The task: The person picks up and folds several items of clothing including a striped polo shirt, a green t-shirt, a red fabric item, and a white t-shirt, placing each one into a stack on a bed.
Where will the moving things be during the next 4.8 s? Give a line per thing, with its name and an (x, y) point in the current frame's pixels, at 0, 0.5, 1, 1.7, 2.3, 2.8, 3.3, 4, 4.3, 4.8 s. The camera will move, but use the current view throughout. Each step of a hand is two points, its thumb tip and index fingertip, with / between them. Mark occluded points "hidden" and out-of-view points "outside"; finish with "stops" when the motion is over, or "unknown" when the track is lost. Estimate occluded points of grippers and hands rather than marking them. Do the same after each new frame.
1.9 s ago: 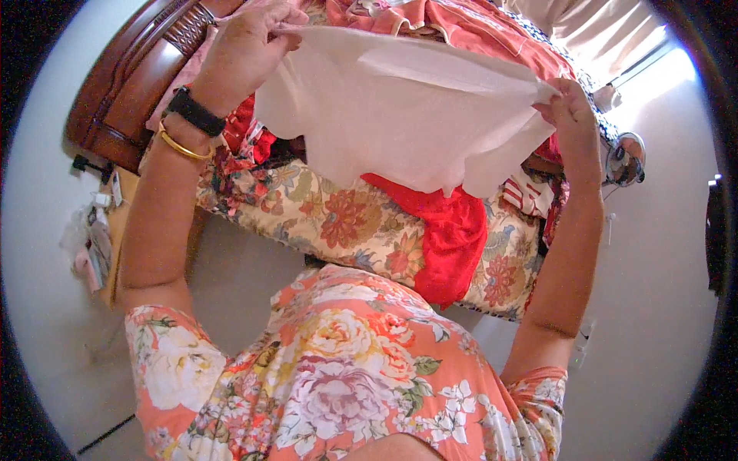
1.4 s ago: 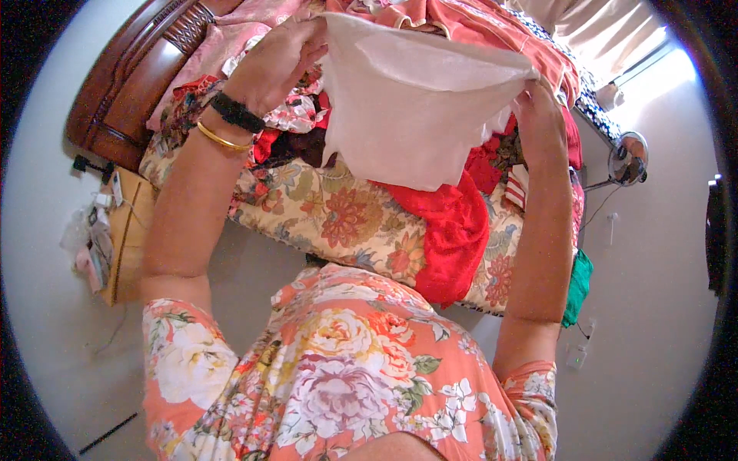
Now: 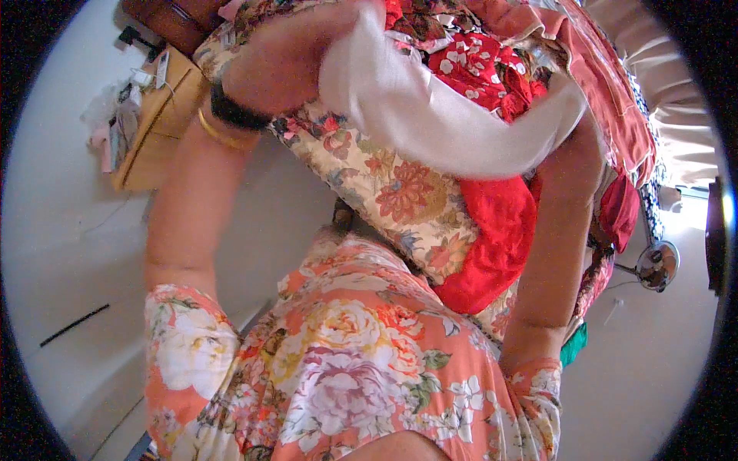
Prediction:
white t-shirt: (432, 127) (399, 208) (403, 191) (394, 200) (388, 199) (392, 168) (388, 190) (389, 196) (395, 196) (388, 201)
left hand: (347, 52)/(378, 29) (371, 248)/(383, 249) (357, 177)/(372, 176) (369, 224)/(367, 222) (360, 229)/(355, 233) (353, 171)/(353, 164) (356, 226)/(354, 230) (338, 204)/(351, 208) (370, 203)/(362, 188) (383, 219)/(384, 181)
right hand: (579, 106)/(559, 105) (446, 263)/(434, 259) (459, 179)/(445, 181) (440, 215)/(444, 218) (432, 228)/(446, 228) (434, 160)/(431, 157) (439, 221)/(440, 220) (450, 190)/(444, 188) (435, 191)/(445, 181) (401, 200)/(413, 174)

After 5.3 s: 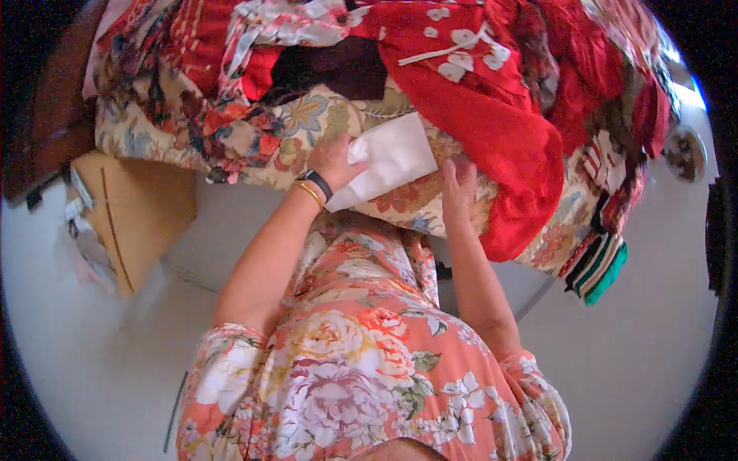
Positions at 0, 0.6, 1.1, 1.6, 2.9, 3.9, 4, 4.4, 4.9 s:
white t-shirt: (386, 159) (411, 198) (590, 255) (640, 287) (630, 281) (622, 294) stops
white garment with pink flowers: (283, 25) (283, 25) (283, 25) (283, 25) (283, 25) (283, 25) (283, 25) (284, 15) outside
left hand: (364, 164)/(353, 142) (394, 202)/(396, 187) (464, 205)/(459, 205) (451, 212)/(440, 204) (440, 222)/(429, 212) (328, 113)/(314, 110) (288, 89)/(268, 83) (257, 50)/(236, 41) outside
right hand: (441, 163)/(448, 156) (412, 195)/(398, 177) (581, 260)/(579, 240) (625, 283)/(624, 282) (603, 290)/(611, 286) (544, 239)/(542, 234) (496, 246)/(496, 241) (460, 259)/(462, 256) (454, 248)/(457, 245)

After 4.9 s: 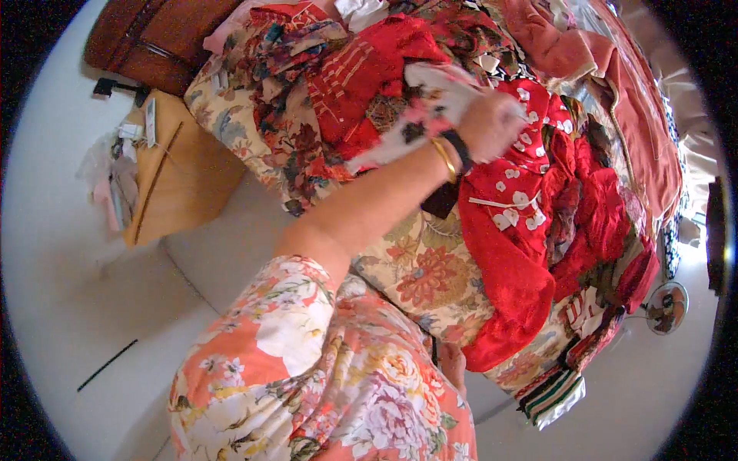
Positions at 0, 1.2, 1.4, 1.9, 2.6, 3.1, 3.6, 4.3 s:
red top with small gold print: (367, 75) (399, 183) (422, 201) (506, 362) (507, 376) (555, 346) (503, 318) (520, 391)
white garment with pink flowers: (429, 106) (486, 156) stops
left hand: (520, 125)/(512, 122) (470, 309)/(453, 307) (467, 351)/(458, 342) (499, 382)/(538, 364) (478, 319)/(490, 309) (548, 314)/(563, 312) (347, 232)/(354, 223) (509, 373)/(522, 360)
right hand: (440, 348)/(442, 346) (460, 278)/(445, 268) (458, 273)/(458, 256) (509, 383)/(512, 364) (555, 376)/(563, 359) (584, 344)/(594, 335) (576, 354)/(586, 344) (566, 388)/(556, 369)

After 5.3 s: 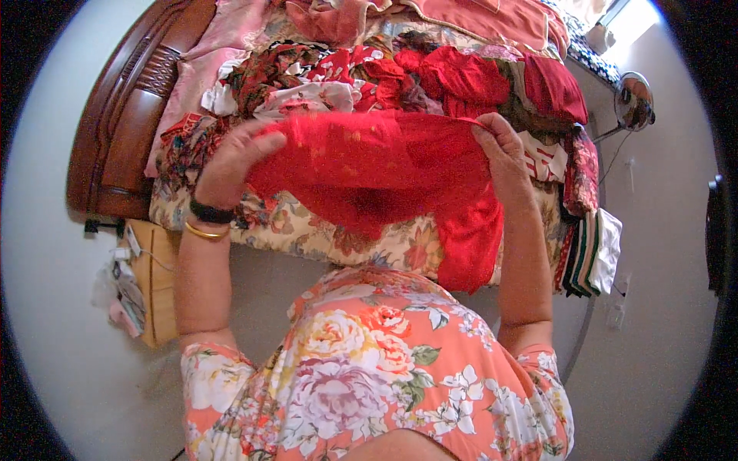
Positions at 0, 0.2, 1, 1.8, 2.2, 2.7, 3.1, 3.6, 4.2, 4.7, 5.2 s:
red top with small gold print: (375, 161) (396, 179) (360, 128) (348, 84) (368, 79) (362, 50) (374, 49) (361, 61) (380, 44) (326, 98) (269, 102)
left hand: (279, 138)/(291, 130) (329, 193)/(338, 187) (250, 58)/(265, 49) (222, 15)/(232, 20) (217, 21)/(213, 32) outside outside outside outside (162, 4)/outside (110, 107)/(153, 70)
right hand: (473, 130)/(472, 130) (468, 116)/(466, 118) (474, 129)/(477, 100) (534, 36)/(520, 25) (546, 3)/outside outside outside outside outside outside outside

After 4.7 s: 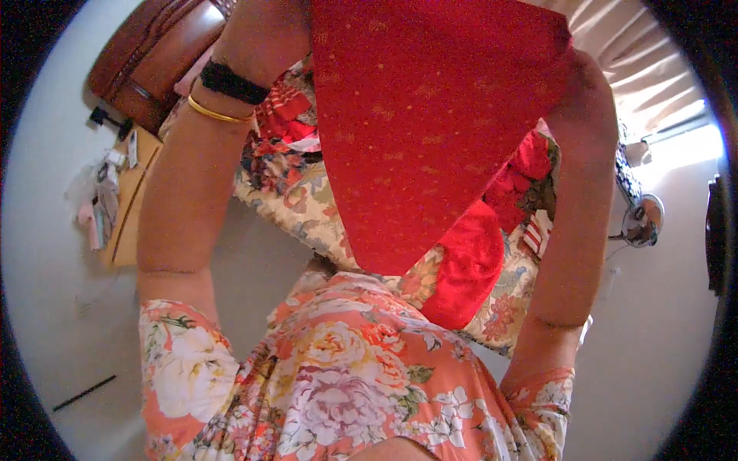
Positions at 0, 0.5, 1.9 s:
red top with small gold print: (421, 121) (367, 98) (355, 220)
left hand: outside (213, 14)/(280, 3) (306, 222)/(307, 217)
right hand: (576, 56)/(560, 44) (514, 46)/(485, 33) (393, 191)/(405, 177)

